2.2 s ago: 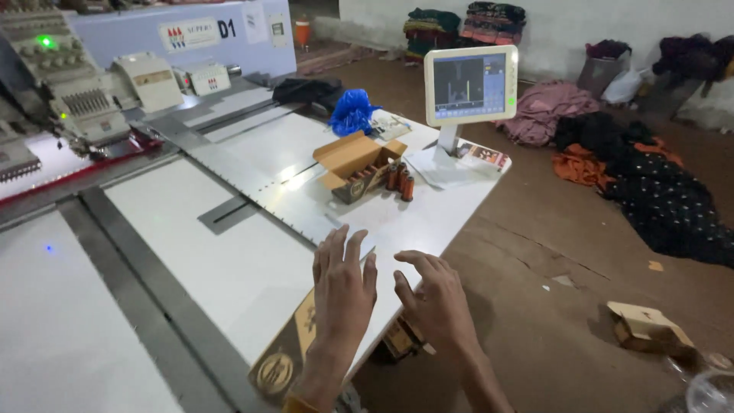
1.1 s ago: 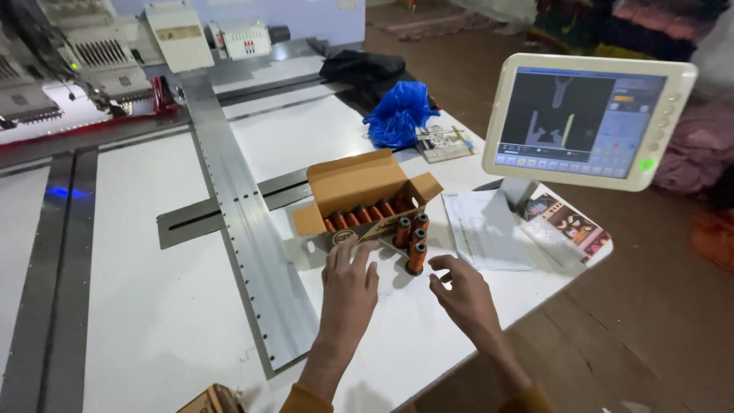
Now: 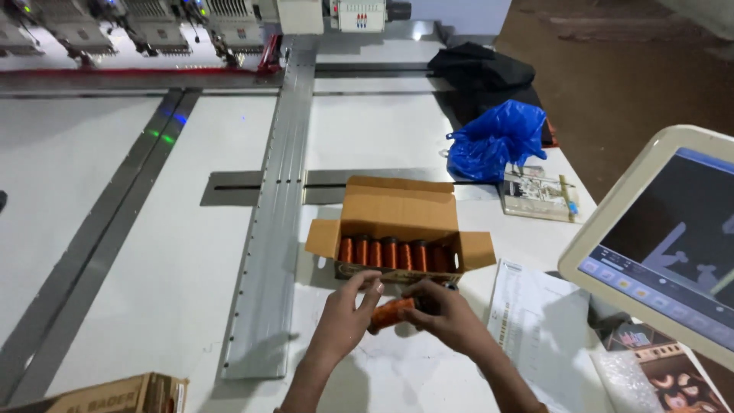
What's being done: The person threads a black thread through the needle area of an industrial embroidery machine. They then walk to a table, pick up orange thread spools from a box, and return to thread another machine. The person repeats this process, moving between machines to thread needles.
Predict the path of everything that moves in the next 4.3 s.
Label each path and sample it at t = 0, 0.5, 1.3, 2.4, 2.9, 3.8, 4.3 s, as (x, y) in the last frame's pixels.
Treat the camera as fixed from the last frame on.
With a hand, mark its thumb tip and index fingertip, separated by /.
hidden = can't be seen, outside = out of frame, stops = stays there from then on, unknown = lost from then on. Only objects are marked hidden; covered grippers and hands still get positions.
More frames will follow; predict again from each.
orange thread spool: (393, 312) (394, 279) (430, 270) (459, 270) (430, 280) (421, 331) (429, 323)
left hand: (382, 283)/(383, 276) (336, 273)/(355, 258) (336, 274)/(349, 266) (371, 318)/(377, 327) (401, 331)/(409, 320) (356, 304)/(374, 309) (399, 359)/(411, 358)
right hand: (403, 311)/(405, 301) (364, 306)/(371, 268) (392, 288)/(410, 258) (435, 286)/(441, 259) (397, 303)/(406, 275) (404, 381)/(394, 355) (414, 357)/(404, 339)

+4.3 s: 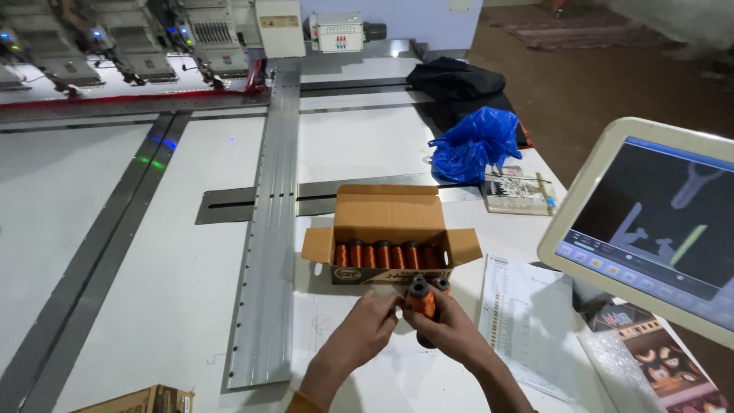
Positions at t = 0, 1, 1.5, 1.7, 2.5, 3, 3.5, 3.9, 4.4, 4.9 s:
orange thread spool: (423, 307) (432, 328) (418, 341) (418, 341) hidden hidden hidden hidden hidden hidden
left hand: (393, 314)/(403, 314) (385, 318)/(379, 294) outside outside unknown
right hand: (406, 311)/(396, 299) (446, 334)/(444, 314) outside outside unknown

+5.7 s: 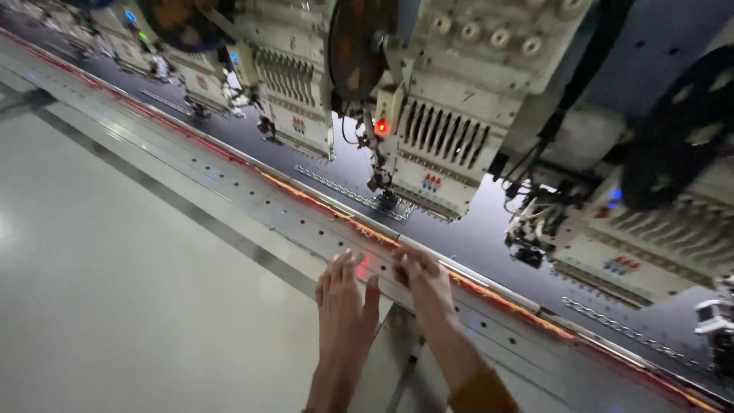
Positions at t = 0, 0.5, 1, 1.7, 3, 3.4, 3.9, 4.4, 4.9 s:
thin black thread: hidden hidden (393, 198) (391, 211) (381, 241) (383, 215) (389, 205) stops
left hand: (373, 275)/(360, 255) (378, 229)/(373, 214) (373, 226)/(372, 218) (370, 226)/(370, 220) (379, 251)/(374, 255) (379, 211)/(384, 210) (387, 204)/(386, 207) (383, 206)/(386, 219) (384, 215)/(386, 212)
right hand: (406, 257)/(395, 256) (408, 211)/(410, 203) (398, 203)/(401, 198) (384, 217)/(386, 218) (391, 198)/(344, 234) (382, 217)/(380, 223) (392, 208)/(389, 206) (391, 210)/(389, 208) (391, 214)/(390, 210)

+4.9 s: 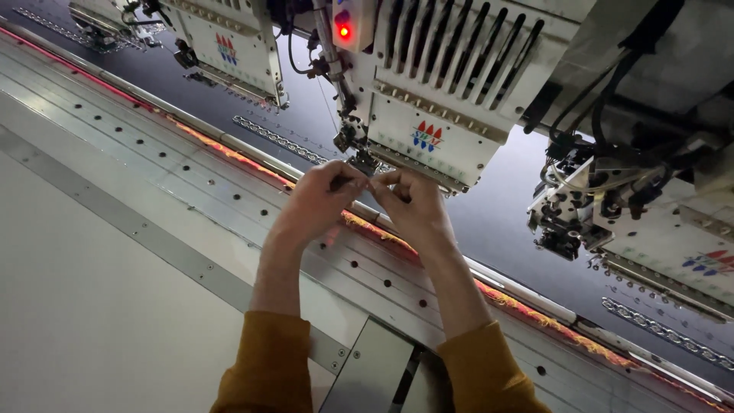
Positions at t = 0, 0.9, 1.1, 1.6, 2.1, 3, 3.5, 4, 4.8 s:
left hand: (361, 190)/(364, 186) (363, 184)/(365, 186) (367, 178)/(365, 180) (367, 186)/(367, 181) (357, 172)/(351, 171) (362, 179)/(367, 159) (358, 181)/(365, 161) stops

